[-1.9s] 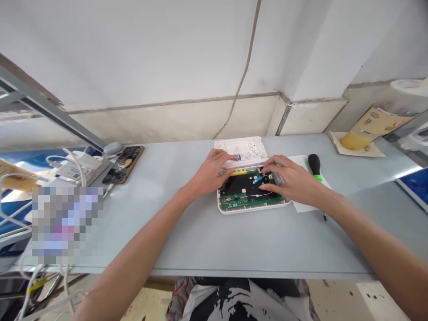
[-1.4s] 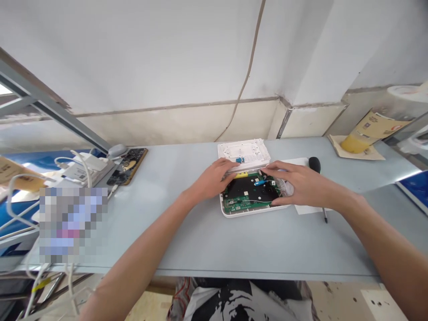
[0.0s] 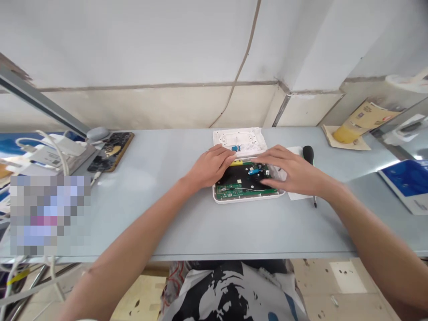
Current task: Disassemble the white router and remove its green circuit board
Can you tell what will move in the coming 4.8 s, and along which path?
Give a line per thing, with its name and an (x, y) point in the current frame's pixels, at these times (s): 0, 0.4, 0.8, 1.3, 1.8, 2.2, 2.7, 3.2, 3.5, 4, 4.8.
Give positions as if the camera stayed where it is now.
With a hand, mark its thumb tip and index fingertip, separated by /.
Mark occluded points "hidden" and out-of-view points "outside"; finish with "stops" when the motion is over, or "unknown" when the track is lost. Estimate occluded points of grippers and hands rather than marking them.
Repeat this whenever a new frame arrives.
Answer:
left hand: (235, 156)/(237, 159) (234, 157)/(237, 158) (235, 158)/(238, 157) (230, 157)/(237, 159) (223, 150)/(235, 158) (227, 152)/(232, 160) (228, 159)/(236, 157) (224, 152)/(236, 157) (224, 151)/(237, 157) (229, 153)/(236, 160) (226, 147)/(235, 155)
right hand: (261, 178)/(252, 163) (266, 187)/(252, 168) (269, 188)/(250, 171) (271, 190)/(244, 177) (271, 186)/(260, 183) (274, 185)/(262, 183) (273, 194)/(265, 192) (248, 184)/(244, 183) (240, 183)/(243, 185) (240, 182)/(245, 186) (235, 178)/(235, 180)

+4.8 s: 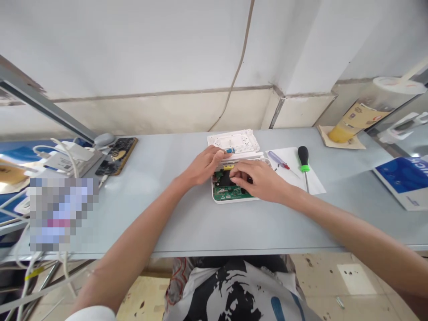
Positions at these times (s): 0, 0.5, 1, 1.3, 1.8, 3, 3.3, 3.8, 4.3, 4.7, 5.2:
green circuit board: (242, 182) (242, 182) (243, 182) (242, 181) (242, 183) (245, 166) (243, 169) (239, 168) (242, 171) stops
left hand: (223, 149)/(232, 156) (221, 148)/(231, 159) (219, 147)/(229, 160) (220, 148)/(229, 157) (221, 148)/(229, 159) (222, 139)/(228, 134) (230, 158)/(232, 147) (221, 163)/(222, 150) (217, 173)/(223, 153) (219, 173)/(227, 154) (217, 175)/(226, 157)
right hand: (232, 178)/(232, 180) (215, 179)/(218, 180) (225, 178)/(223, 170) (229, 190)/(225, 178) (234, 166)/(233, 171) (238, 147)/(238, 147) (236, 151)/(238, 151) (266, 158)/(260, 154) (263, 165)/(257, 150) (262, 168)/(256, 147) (261, 169)/(258, 154)

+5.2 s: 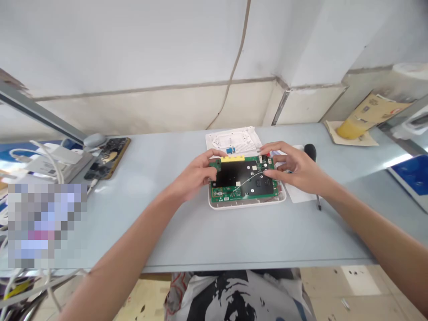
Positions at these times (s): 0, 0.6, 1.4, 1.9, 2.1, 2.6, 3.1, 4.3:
green circuit board: (243, 177) (242, 179) (243, 178) (248, 168) (252, 159) (269, 146) (261, 156) (264, 153)
left hand: (216, 179)/(225, 159) (214, 179)/(224, 160) (216, 179)/(224, 160) (224, 154)/(231, 156) (217, 148)/(223, 144) (230, 171)/(236, 155) (225, 172)/(231, 159) (226, 169)/(232, 160)
right hand: (265, 172)/(261, 154) (259, 175)/(261, 176) (259, 177)/(254, 160) (262, 179)/(248, 163) (265, 172)/(259, 164) (274, 152)/(268, 151) (268, 163)/(261, 158) (269, 164)/(264, 156)

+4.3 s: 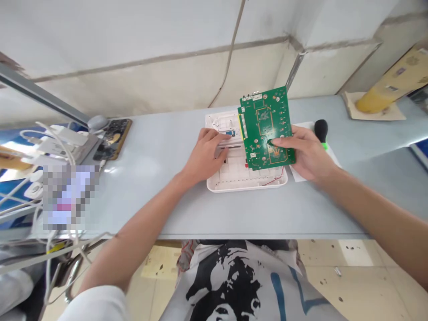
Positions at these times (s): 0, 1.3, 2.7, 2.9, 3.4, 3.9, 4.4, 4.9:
green circuit board: (267, 128) (269, 123) (245, 167) stops
left hand: (227, 148)/(233, 139) (232, 147)/(234, 137) (220, 142)/(231, 144) (217, 143)/(231, 146) (244, 170)/(253, 150) (245, 187)/(258, 149) (245, 186)/(256, 153) (233, 185)/(246, 145)
right hand: (271, 141)/(267, 133) (274, 141)/(276, 136) (257, 167)/(249, 168) (258, 165)/(249, 165) (260, 165)/(247, 168) (282, 138)/(277, 138) (276, 150)/(274, 150) (265, 152)/(264, 150)

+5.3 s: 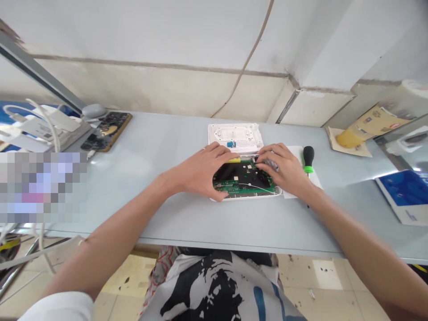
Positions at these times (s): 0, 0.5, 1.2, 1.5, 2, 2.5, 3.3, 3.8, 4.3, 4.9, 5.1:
left hand: (225, 194)/(241, 162) (227, 193)/(240, 162) (229, 193)/(240, 152) (229, 193)/(239, 152) (230, 194)/(243, 159) (231, 194)/(244, 162) (228, 191)/(241, 161) (228, 187)/(241, 161) (226, 185)/(235, 160) (223, 181)/(233, 160) (223, 181)/(234, 161)
right hand: (259, 164)/(258, 165) (257, 163)/(257, 166) (260, 191)/(255, 168) (261, 193)/(252, 160) (259, 190)/(251, 164) (259, 190)/(251, 167) (258, 189)/(253, 170) (257, 188)/(252, 171) (258, 187)/(252, 168) (257, 181)/(254, 168) (269, 164)/(267, 169)

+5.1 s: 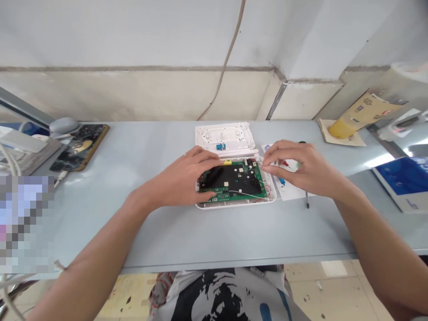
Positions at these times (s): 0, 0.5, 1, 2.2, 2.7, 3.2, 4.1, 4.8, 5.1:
left hand: (216, 192)/(226, 167) (220, 198)/(227, 156) (215, 198)/(223, 157) (215, 199)/(223, 163) (216, 199)/(223, 162) (217, 202)/(224, 165) (212, 203)/(220, 160) (213, 201)/(222, 159) (213, 200)/(222, 167)
right hand: (263, 169)/(262, 174) (270, 187)/(268, 194) (282, 187)/(267, 200) (289, 195)/(278, 212) (289, 196)/(275, 211) unknown

